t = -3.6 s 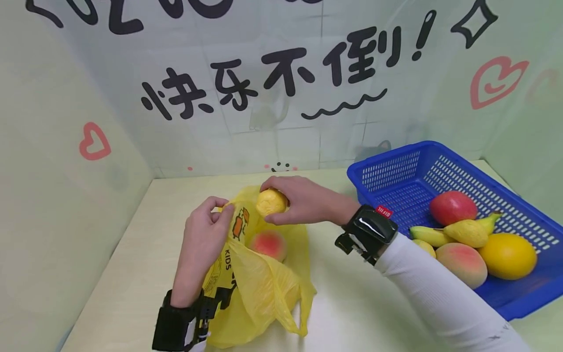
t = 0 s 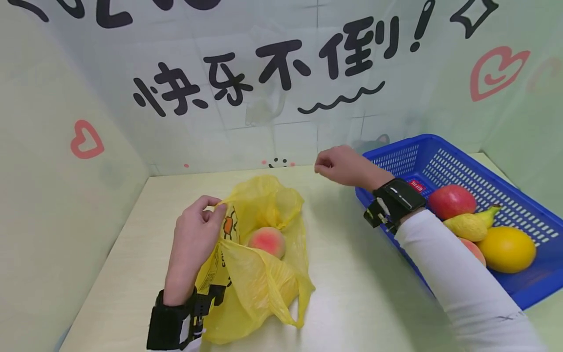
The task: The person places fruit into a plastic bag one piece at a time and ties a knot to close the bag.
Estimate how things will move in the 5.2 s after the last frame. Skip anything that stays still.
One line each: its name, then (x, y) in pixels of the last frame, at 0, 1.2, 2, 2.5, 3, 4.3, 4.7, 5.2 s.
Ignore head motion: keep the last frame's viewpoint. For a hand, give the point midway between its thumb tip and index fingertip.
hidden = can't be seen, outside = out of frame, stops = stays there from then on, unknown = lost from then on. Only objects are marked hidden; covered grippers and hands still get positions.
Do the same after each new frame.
red apple: (452, 202) (448, 202) (437, 205) (438, 206) (435, 196) (358, 162) (324, 182) (298, 204)
right hand: (311, 172) (426, 188) (424, 200) (420, 203) (418, 193) (347, 162) (316, 185) (292, 208)

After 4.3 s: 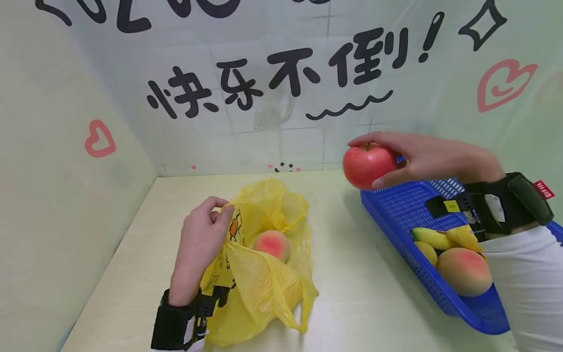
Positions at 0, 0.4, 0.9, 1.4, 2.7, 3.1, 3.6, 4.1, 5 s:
yellow plastic bag: (259, 266) (259, 265) (259, 265) (258, 267) (246, 272) (247, 273) (253, 269) stops
red apple: (369, 166) (335, 185) (309, 206) (290, 223) (261, 252) (265, 257) (280, 254) stops
right hand: (355, 167) (324, 189) (300, 211) (284, 226) (258, 255) (263, 260) (279, 255) (279, 252) (411, 192)

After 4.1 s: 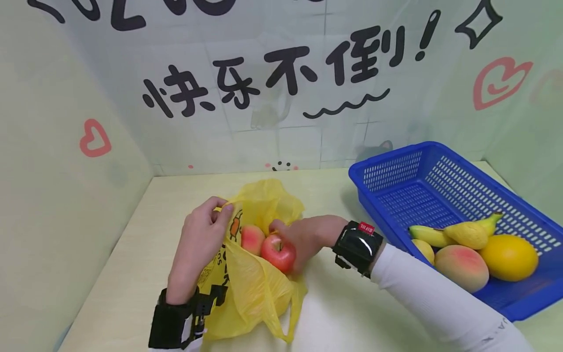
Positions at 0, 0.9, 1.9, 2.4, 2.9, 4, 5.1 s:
yellow pear: (469, 234) (469, 234) (471, 235) (471, 234) hidden (291, 197) (234, 254)
left hand: (233, 207) (231, 207) (231, 207) (230, 207) (227, 207) (226, 207) (217, 211)
right hand: (277, 252) (408, 190) (449, 220) (446, 227) unknown

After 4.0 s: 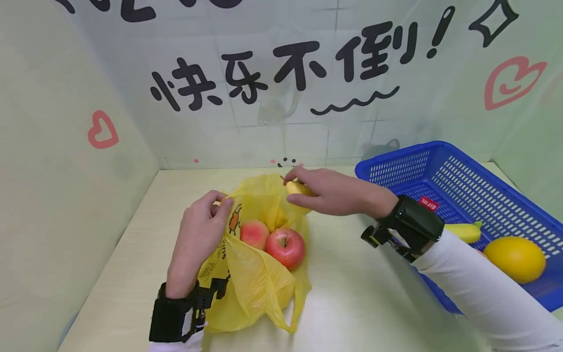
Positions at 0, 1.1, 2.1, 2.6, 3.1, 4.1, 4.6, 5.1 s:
yellow pear: (299, 194) (240, 249) hidden hidden (246, 268) stops
left hand: (232, 202) (223, 205) (216, 212) stops
right hand: (283, 192) (233, 249) (232, 260) (232, 258) (288, 212) (422, 216) (438, 252) (431, 260)

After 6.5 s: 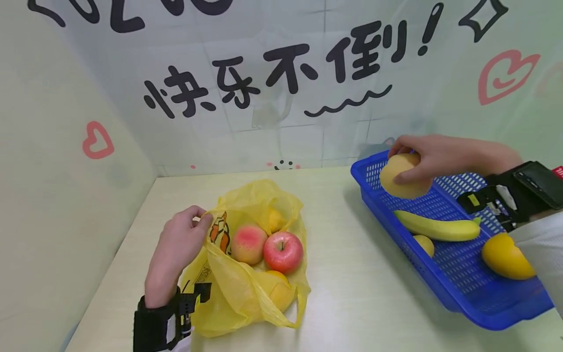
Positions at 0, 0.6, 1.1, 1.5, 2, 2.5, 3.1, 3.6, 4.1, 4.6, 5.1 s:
pale blushed peach: (406, 176) (335, 182) (277, 205) (250, 215) (239, 207) (234, 203) (232, 205) (236, 210) (238, 212) (239, 211) (244, 211)
left hand: (212, 217) (212, 217) (213, 216) (215, 211) (217, 207) (215, 205) stops
right hand: (382, 169) (316, 178) (264, 200) (238, 211) (228, 200) (226, 195) (224, 198) (231, 207) (234, 210) (236, 206) (274, 177)

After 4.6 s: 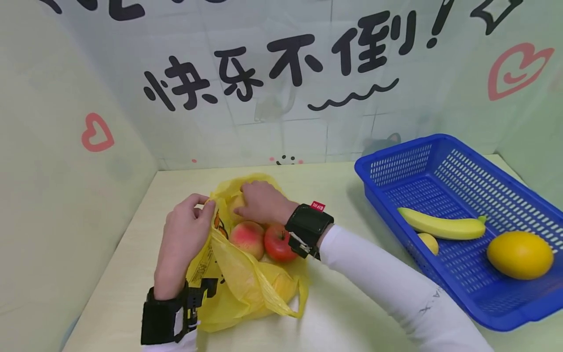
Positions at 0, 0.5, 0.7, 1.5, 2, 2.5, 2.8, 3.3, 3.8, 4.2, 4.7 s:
yellow banana: (443, 227) (443, 227) (443, 227) (443, 227) (440, 226) (442, 226) (443, 206) (400, 184) (324, 200) (286, 220) (256, 230)
right hand: (238, 201) (277, 172) (315, 162) (427, 210) (433, 230) (434, 226) (433, 208) (394, 188) (326, 203) (291, 219) (255, 231)

